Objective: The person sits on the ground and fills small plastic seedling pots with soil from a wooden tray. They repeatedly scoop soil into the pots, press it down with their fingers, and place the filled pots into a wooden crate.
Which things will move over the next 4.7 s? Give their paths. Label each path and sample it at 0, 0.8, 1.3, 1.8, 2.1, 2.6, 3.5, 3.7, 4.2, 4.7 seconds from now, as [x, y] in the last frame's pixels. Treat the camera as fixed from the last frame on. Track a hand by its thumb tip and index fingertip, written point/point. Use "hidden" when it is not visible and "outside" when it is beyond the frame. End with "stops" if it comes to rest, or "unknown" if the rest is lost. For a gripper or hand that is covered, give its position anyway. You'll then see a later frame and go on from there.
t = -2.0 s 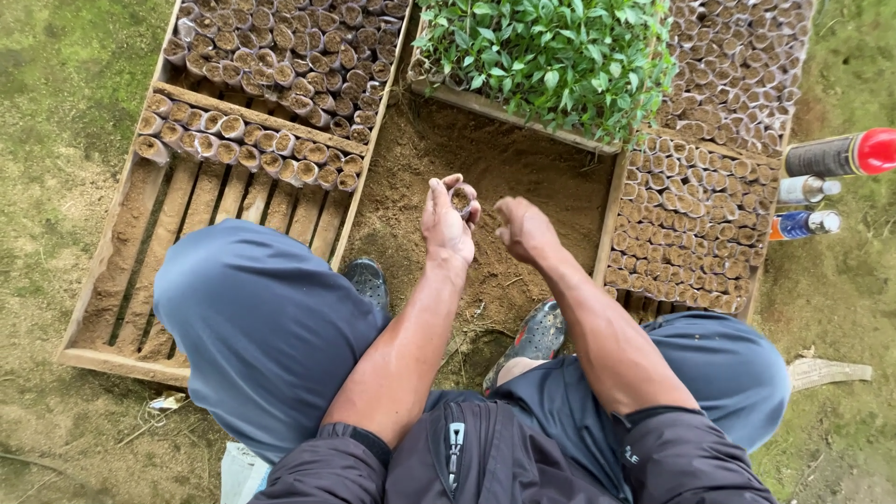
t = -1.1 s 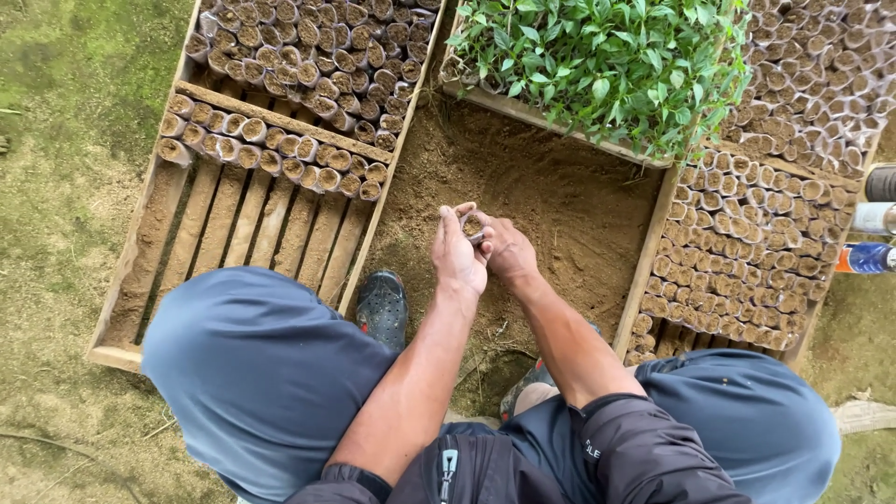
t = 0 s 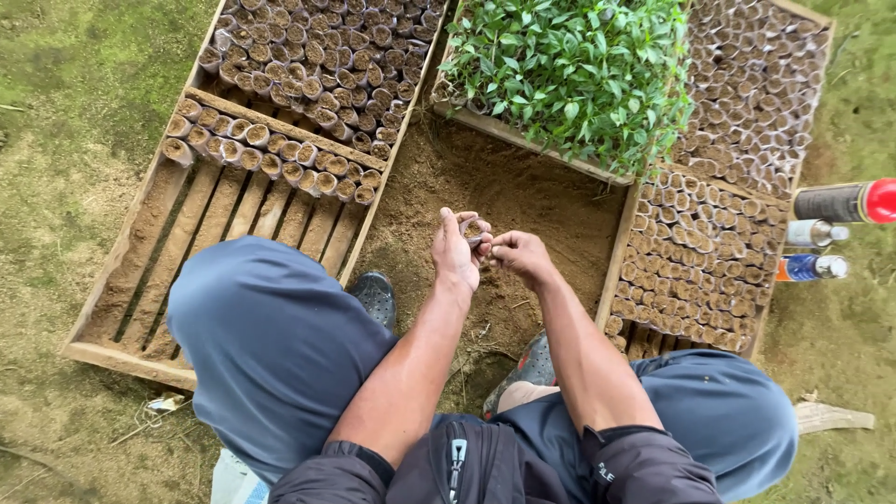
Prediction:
small soil-filled plastic seedling pot: [473, 234] [508, 247] [501, 241] [496, 230] [496, 227] [498, 225] [496, 226] [494, 224] [472, 217] [445, 203]
left hand: [438, 209]/[469, 216] [479, 211]/[508, 231] [471, 207]/[502, 226] [463, 196]/[503, 211] [469, 191]/[504, 208] [480, 193]/[503, 210] [474, 193]/[502, 204] [467, 196]/[499, 207] [437, 200]/[471, 201] [411, 191]/[443, 191]
right hand: [493, 251]/[492, 243] [515, 249]/[505, 243] [515, 247]/[508, 239] [496, 248]/[498, 228] [494, 249]/[495, 226] [490, 246]/[493, 234] [493, 245]/[500, 229] [501, 236]/[503, 222] [491, 272]/[503, 244] [463, 258]/[457, 239]

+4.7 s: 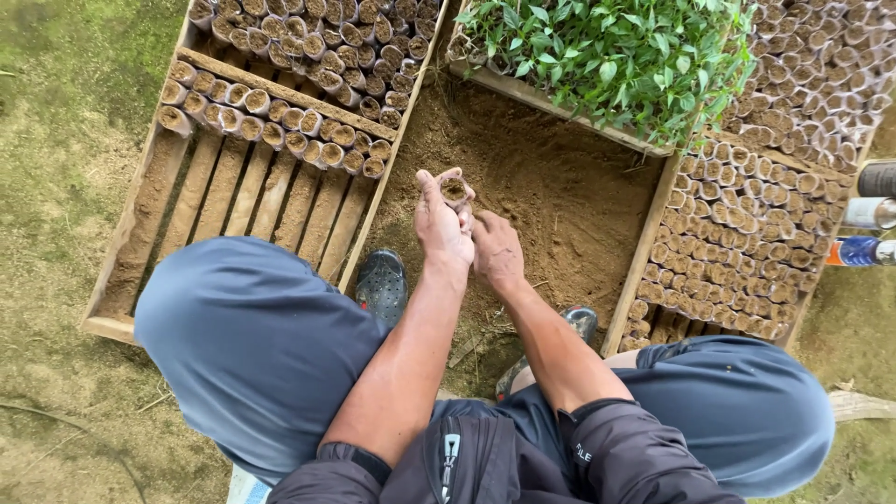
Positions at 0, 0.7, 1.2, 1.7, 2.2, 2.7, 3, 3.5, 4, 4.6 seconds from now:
small soil-filled plastic seedling pot: [454, 190] [471, 196] [485, 209] [512, 224] [516, 226] [507, 219] [496, 216] [485, 204] stops
left hand: [415, 177]/[452, 175] [437, 177]/[471, 179] [455, 185]/[483, 194] [486, 197]/[510, 211] [490, 200]/[515, 217] [482, 192]/[510, 200] [470, 187]/[501, 195] [452, 177]/[485, 182] [442, 172]/[474, 175] [448, 177]/[478, 181]
right hand: [473, 243]/[467, 222] [486, 246]/[481, 248] [514, 235]/[511, 224] [533, 225]/[520, 211] [532, 239]/[514, 225] [530, 232]/[502, 219] [528, 238]/[496, 220] [518, 256]/[529, 230] [516, 223]/[521, 198] [488, 255]/[487, 238]

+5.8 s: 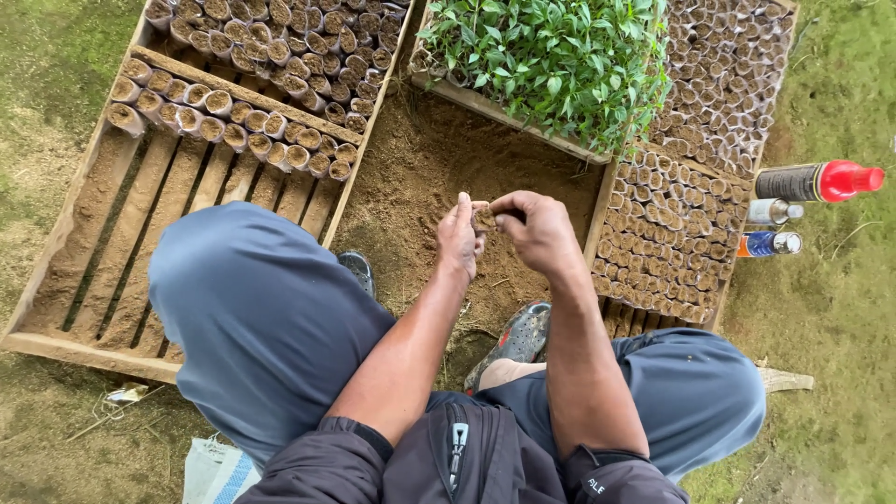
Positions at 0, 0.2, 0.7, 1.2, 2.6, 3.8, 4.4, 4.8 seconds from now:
small soil-filled plastic seedling pot: [482, 223] [484, 221] [485, 218] [489, 218] [495, 214] [438, 178] [191, 44] [196, 164]
left hand: [461, 193]/[480, 206] [468, 194]/[486, 208] [465, 189]/[484, 202] [471, 182]/[497, 191] [487, 206]/[468, 200] [431, 170]/[428, 176] [167, 43]/[167, 45] [177, 164]/[178, 175]
right hand: [496, 222]/[489, 211] [493, 229]/[481, 217] [521, 220]/[496, 205] [492, 252]/[493, 193] [484, 221]/[490, 208] [469, 219]/[500, 176] [495, 230]/[513, 188] [492, 247]/[495, 212]

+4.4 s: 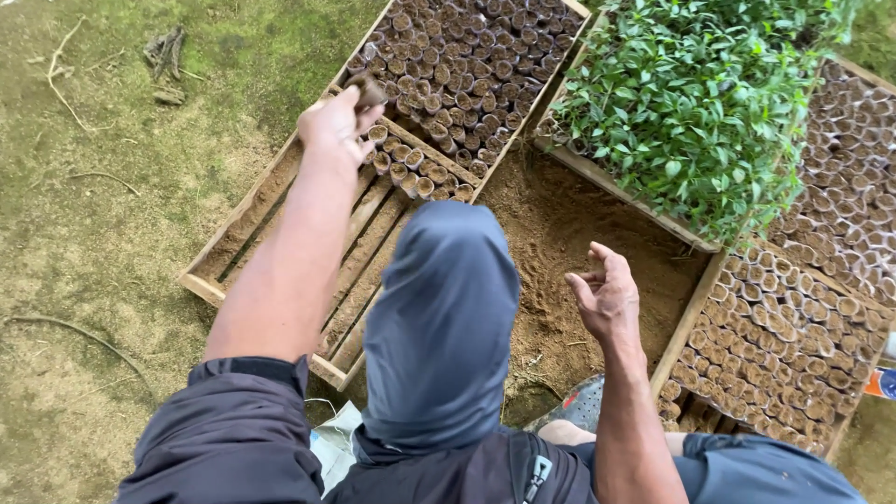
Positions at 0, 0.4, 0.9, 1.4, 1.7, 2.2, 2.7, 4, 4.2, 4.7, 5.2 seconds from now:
small soil-filled plastic seedling pot: [367, 92] [334, 177] [324, 150] stops
left hand: [353, 90]/[350, 91] [321, 175]/[319, 184] [316, 153]/[317, 161] [307, 154]/[323, 157] [317, 154]/[318, 156] [458, 168]/[452, 165] [621, 158]/[619, 106] [568, 251]/[553, 221] [564, 251]/[550, 220] [564, 252]/[543, 226] [586, 254]/[580, 229]
right hand: [570, 280]/[595, 246] [564, 298]/[574, 266] [549, 306]/[557, 283] [551, 318]/[557, 292] [552, 321]/[558, 296] [601, 296]/[622, 273] outside outside outside outside outside

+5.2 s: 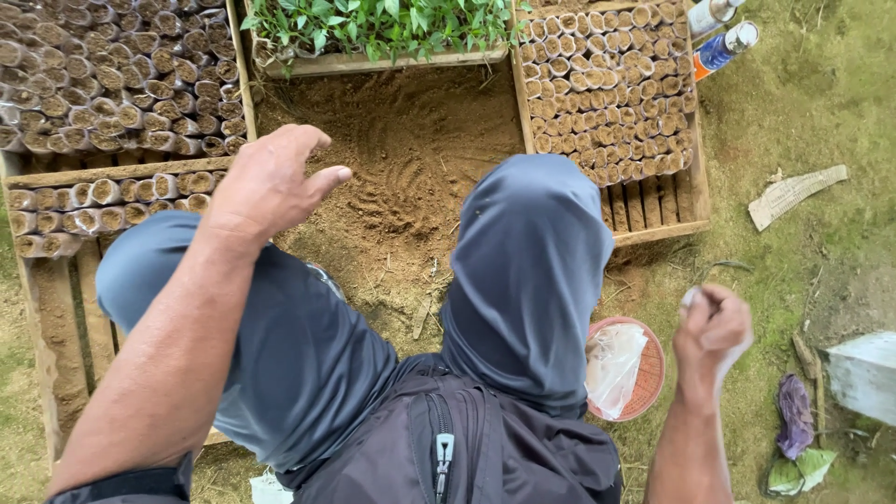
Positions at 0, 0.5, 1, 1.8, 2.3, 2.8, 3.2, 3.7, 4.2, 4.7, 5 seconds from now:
small empty clear plastic seedling bag: [690, 298] [471, 112] [391, 147] [390, 133] [394, 136] [398, 136] [401, 140] [390, 129] [396, 135] stops
left hand: [340, 170]/[323, 147] [410, 150]/[406, 125] [391, 140]/[389, 127] [396, 140]/[384, 127] [375, 145]/[367, 129] [379, 151]/[378, 141] [383, 156]/[389, 144] [402, 148]/[387, 129] [380, 146]/[369, 117] [366, 128]/[350, 108] [381, 137]/[357, 111]
right hand: [700, 293]/[702, 285] [488, 85]/[481, 92] [386, 129]/[386, 128] [400, 118]/[400, 96] [409, 118]/[410, 105] [411, 120]/[411, 99] [410, 130]/[401, 117] [401, 118]/[410, 132] [409, 113]/[408, 129] [419, 103]/[412, 124] [417, 107]/[412, 131]

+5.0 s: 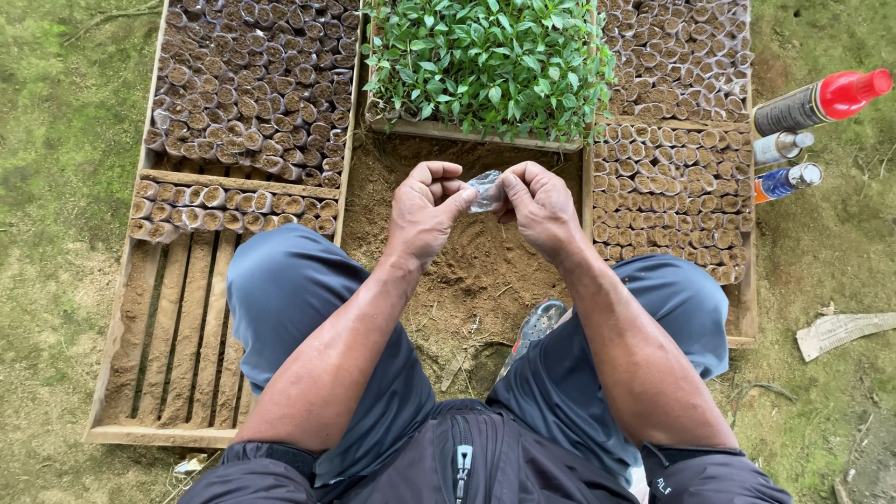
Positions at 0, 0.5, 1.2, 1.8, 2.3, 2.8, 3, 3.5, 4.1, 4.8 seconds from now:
small empty clear plastic seedling bag: [484, 192] [486, 193] [470, 199] [472, 211] [468, 194] [465, 198] [456, 204] [457, 213] [457, 227] [442, 228]
left hand: [469, 191]/[453, 168] [471, 195]/[460, 172] [468, 198]/[456, 180] [462, 200]/[455, 177] [446, 178]/[453, 179] [449, 195]/[454, 189] [439, 191]/[445, 190] [443, 196]/[448, 207] [451, 204]/[454, 209] [412, 204]/[448, 208]
right hand: [503, 173]/[495, 191] [461, 199]/[482, 168] [475, 193]/[475, 187] [488, 205]/[475, 211] [471, 202]/[474, 205] [463, 210]/[469, 219] [460, 226]/[470, 220] [458, 227]/[463, 221] [461, 238]/[455, 224] [446, 248]/[445, 229]

